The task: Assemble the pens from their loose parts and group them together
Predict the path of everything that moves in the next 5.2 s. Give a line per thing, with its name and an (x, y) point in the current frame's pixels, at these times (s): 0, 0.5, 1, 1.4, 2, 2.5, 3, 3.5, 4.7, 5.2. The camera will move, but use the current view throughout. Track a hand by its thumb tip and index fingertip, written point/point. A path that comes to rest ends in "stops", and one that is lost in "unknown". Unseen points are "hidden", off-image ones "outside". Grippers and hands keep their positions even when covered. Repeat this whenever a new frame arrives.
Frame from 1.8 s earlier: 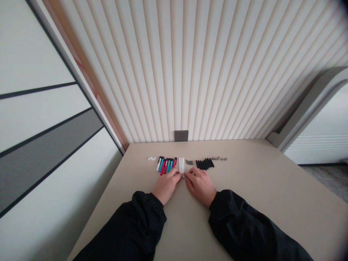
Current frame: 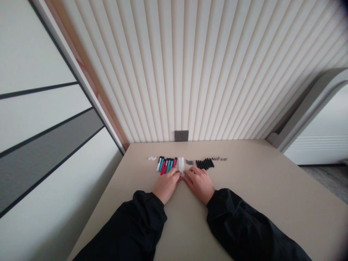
teal pen barrel with black top: hidden hidden hidden hidden (176, 186) (186, 174) (187, 177) stops
left hand: (181, 178)/(182, 175) (180, 177)/(182, 175) (180, 178)/(183, 174) (182, 178)/(183, 175) (182, 185)/(187, 182) (180, 174)/(181, 171) (187, 183)/(190, 181) (187, 184)/(187, 184) (147, 156)/(147, 153) (146, 157)/(145, 159)
right hand: (184, 177)/(184, 174) (185, 177)/(182, 172) (185, 176)/(184, 174) (186, 176)/(183, 173) (179, 189)/(178, 182) (191, 176)/(189, 174) (193, 172)/(191, 170) (190, 175)/(191, 179) (192, 175)/(194, 181) (190, 176)/(192, 181)

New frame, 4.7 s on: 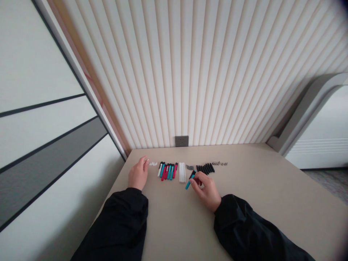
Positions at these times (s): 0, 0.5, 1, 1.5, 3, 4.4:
teal pen barrel with black top: (190, 180) (189, 181) (189, 182) (188, 180) (158, 170) (159, 167)
left hand: (148, 162)/(148, 159) (147, 163)/(146, 164) (148, 161)/(148, 160) (187, 190)/(187, 194) (159, 172)/(157, 178) (165, 179)/(168, 172)
right hand: (192, 180)/(195, 186) (190, 182)/(193, 187) (190, 182)/(193, 187) (188, 183)/(188, 187) (186, 187)/(184, 192) (186, 188)/(184, 194)

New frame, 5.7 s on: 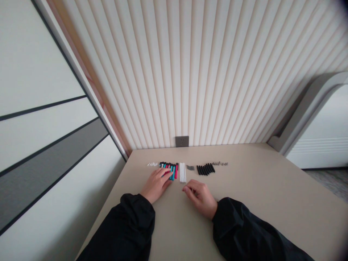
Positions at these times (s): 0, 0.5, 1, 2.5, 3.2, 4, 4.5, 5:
black pen grip section: (201, 170) (201, 170) (201, 170) (201, 170) (200, 172) (188, 176) (184, 182) (180, 178)
left hand: (171, 181)/(174, 174) (172, 178)/(176, 175) (175, 182)/(181, 178) (182, 189)/(187, 188) (185, 196)/(188, 197) (186, 190)/(190, 185) (186, 186)/(187, 191) (183, 181)/(185, 183)
right hand: (186, 188)/(184, 194) (185, 188)/(184, 194) (185, 189)/(184, 195) (202, 172)/(200, 174) (200, 174)/(200, 172) (195, 177)/(193, 178) (188, 189)/(188, 187) (196, 177)/(190, 175)

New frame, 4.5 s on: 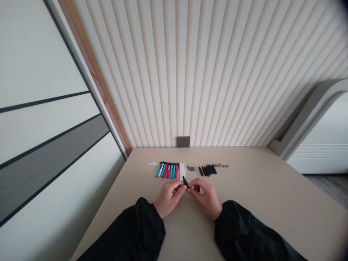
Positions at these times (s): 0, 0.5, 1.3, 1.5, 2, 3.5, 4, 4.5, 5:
small metal spring: hidden hidden hidden (195, 171) hidden (195, 177) (193, 177) (192, 181) hidden
left hand: (186, 186)/(187, 191) (183, 181)/(186, 184) (186, 184)/(187, 184) (186, 185)/(187, 184) (187, 187)/(186, 187) (189, 190)/(188, 188) stops
right hand: (189, 189)/(189, 188) (197, 178)/(190, 175) (198, 174)/(196, 173) (198, 175)/(195, 172) (197, 176)/(196, 176) (197, 177)/(195, 181) (197, 178)/(193, 180) (196, 180)/(190, 180) (193, 184)/(190, 181)

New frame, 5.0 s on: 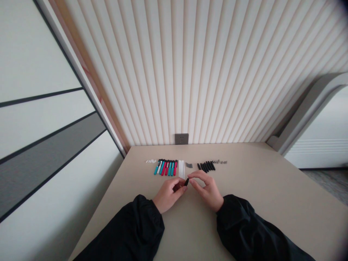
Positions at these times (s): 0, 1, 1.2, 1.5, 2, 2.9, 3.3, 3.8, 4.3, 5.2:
black pen grip section: (186, 183) (183, 178) (184, 179) (184, 179) (185, 180) (187, 185) (187, 185) (187, 184) (184, 184) (172, 177)
white pen refill: (184, 170) (185, 169) (187, 171) (187, 171) (189, 173) (199, 165) (197, 169) (190, 176) (189, 179) (174, 170)
left hand: (187, 187)/(187, 186) (185, 183)/(185, 180) (185, 184)/(185, 179) (185, 184)/(185, 180) (186, 185)/(186, 182) (188, 190)/(190, 187) (188, 190)/(190, 187) (188, 189)/(189, 186) (186, 186)/(188, 188) (174, 177)/(176, 178)
right hand: (192, 181)/(188, 178) (188, 184)/(184, 180) (190, 181)/(189, 185) (192, 179)/(191, 179) (196, 177)/(197, 182) (199, 172)/(196, 170) (194, 176)/(193, 175) (192, 179)/(189, 175) (190, 179)/(189, 183) (175, 179)/(172, 174)

